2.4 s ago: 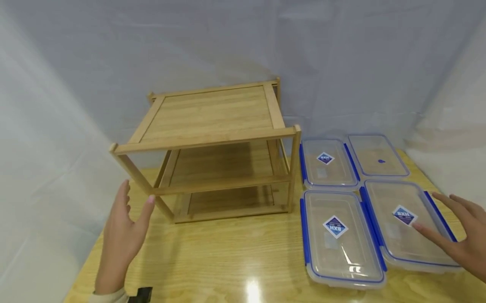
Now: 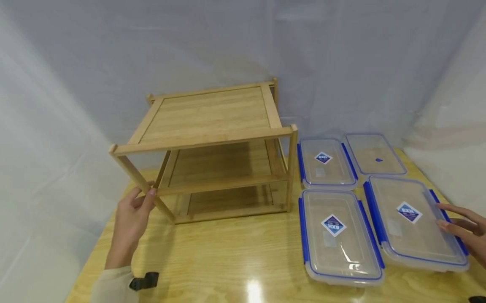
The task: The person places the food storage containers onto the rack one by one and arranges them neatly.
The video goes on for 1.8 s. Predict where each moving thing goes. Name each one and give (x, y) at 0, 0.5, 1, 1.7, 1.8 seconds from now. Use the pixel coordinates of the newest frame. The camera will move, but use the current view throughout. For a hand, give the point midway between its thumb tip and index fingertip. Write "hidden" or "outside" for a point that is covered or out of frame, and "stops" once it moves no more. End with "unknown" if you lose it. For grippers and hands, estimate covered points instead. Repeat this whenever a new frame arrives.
large clear food container with blue clips: (414, 221) hidden hidden (403, 170) (400, 167)

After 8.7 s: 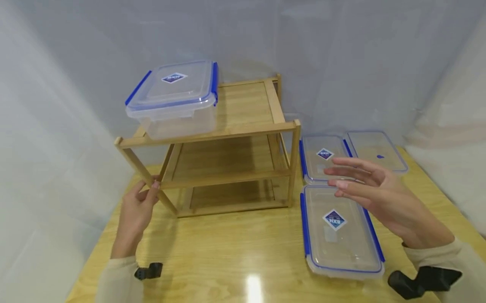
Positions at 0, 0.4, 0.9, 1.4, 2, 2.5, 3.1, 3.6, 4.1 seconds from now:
large clear food container with blue clips: (339, 231) (339, 231) (339, 231) (339, 231) (339, 231) (339, 231) (342, 231) (350, 222) (357, 197)

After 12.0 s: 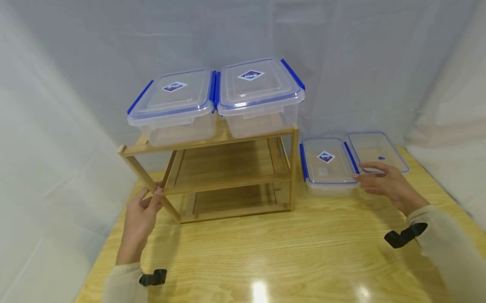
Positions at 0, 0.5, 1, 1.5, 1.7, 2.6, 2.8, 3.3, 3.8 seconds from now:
medium clear food container with blue clips: (329, 164) (328, 164) (325, 166) (323, 166) (323, 167) (326, 161) (333, 159) (349, 166) (360, 183)

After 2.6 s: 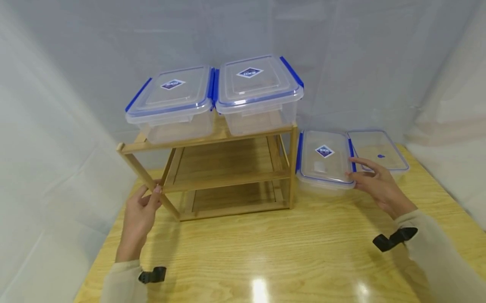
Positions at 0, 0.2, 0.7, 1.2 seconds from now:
medium clear food container with blue clips: (326, 159) (332, 158) (348, 165) (359, 181)
right hand: (339, 166) (346, 167) (366, 176) (382, 194)

